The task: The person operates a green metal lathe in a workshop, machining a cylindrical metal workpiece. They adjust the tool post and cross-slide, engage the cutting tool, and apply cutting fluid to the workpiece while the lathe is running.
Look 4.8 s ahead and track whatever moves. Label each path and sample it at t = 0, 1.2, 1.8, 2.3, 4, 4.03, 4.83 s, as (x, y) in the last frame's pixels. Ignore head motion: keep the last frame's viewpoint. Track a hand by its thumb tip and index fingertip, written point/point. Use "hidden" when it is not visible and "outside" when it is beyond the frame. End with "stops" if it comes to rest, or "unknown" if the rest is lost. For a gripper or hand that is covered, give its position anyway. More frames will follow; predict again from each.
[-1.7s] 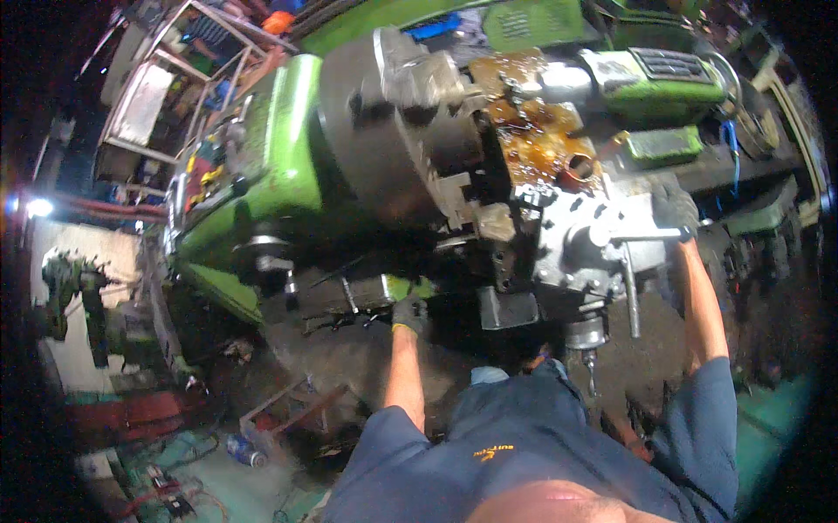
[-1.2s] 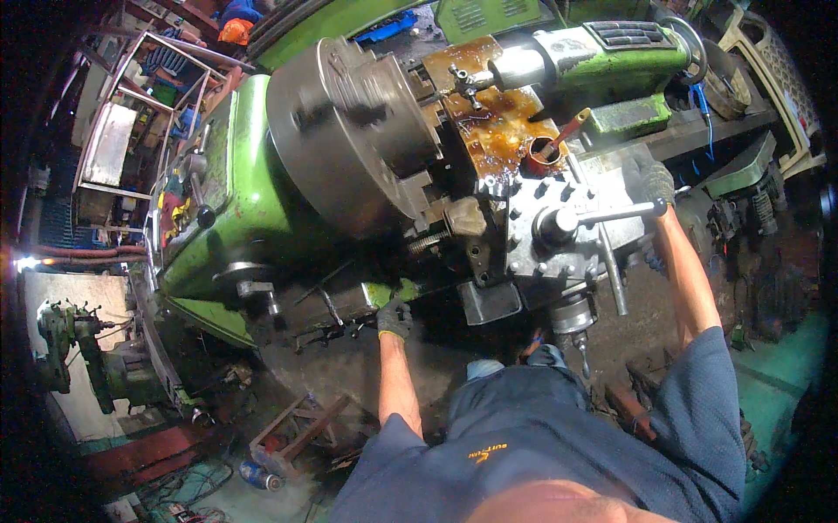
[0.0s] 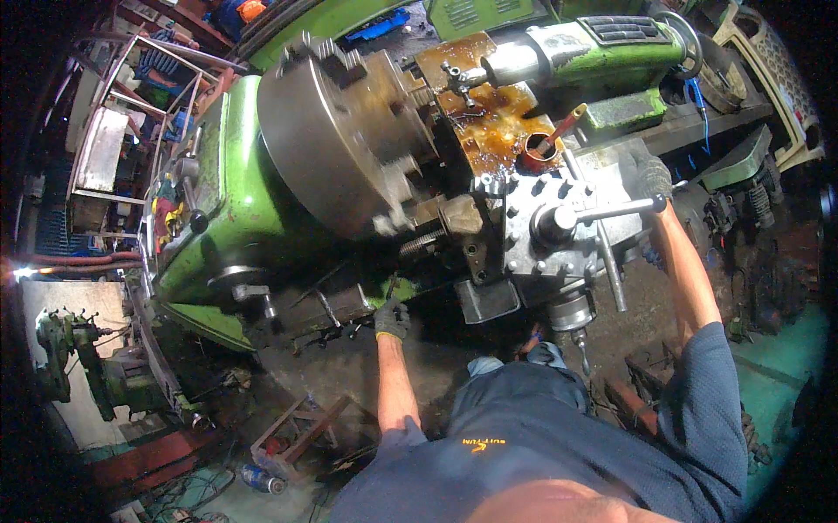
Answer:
thin bent metal lathe control lever: (390, 295) (391, 295) (394, 301) (408, 296) (422, 318) stops
left hand: (396, 297)/(395, 304) (396, 297)/(396, 304) (403, 308)/(402, 313) (423, 322)/(425, 327) (574, 202)/(561, 188) (575, 200)/(563, 188) (568, 196)/(561, 190)

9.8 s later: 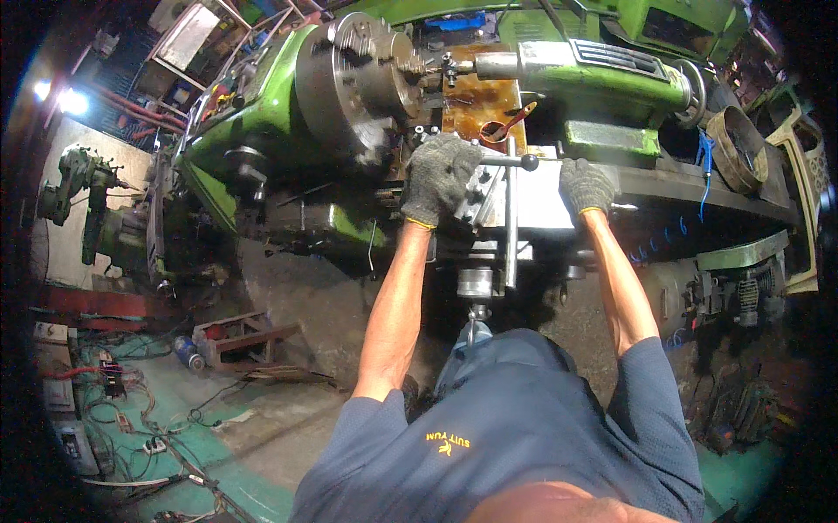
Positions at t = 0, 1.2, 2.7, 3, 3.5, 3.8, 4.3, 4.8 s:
left hand: (473, 156)/(475, 153) (469, 160)/(474, 154) (465, 157)/(469, 149) (464, 158)/(468, 151) (461, 160)/(467, 149) (462, 160)/(462, 157) (470, 156)/(461, 156) (506, 245)/(508, 216)
right hand: (573, 169)/(575, 171) (573, 168)/(575, 174) (570, 163)/(579, 173) (569, 163)/(577, 176) (588, 160)/(594, 163) (700, 116)/(715, 119) (696, 87)/(704, 95) (707, 96)/(711, 98)

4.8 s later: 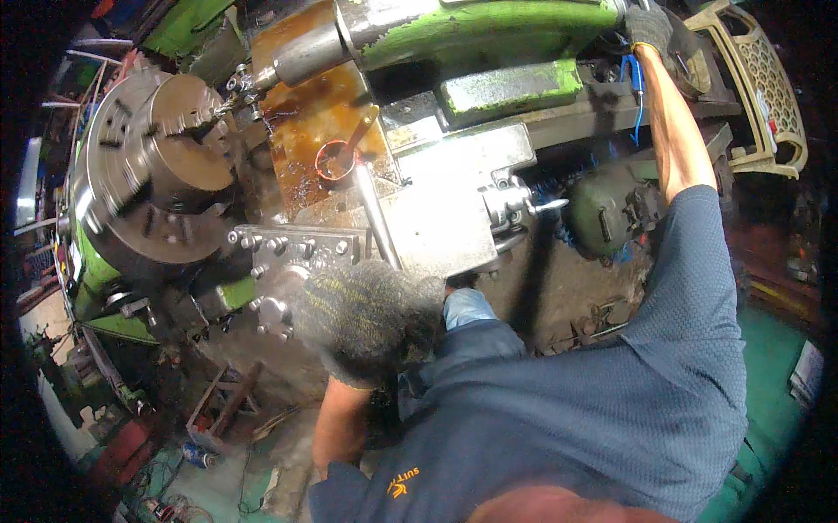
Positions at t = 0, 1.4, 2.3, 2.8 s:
metal tailstock handwheel: (634, 16) (649, 29) (642, 34) hidden
left hand: (406, 323)/(395, 288) (421, 328)/(415, 306) (404, 346)/(399, 331) (432, 319)/(423, 303)
right hand: (638, 4)/(641, 5) (649, 18)/(655, 19) (646, 12)/(654, 15) (648, 29)/(651, 25)

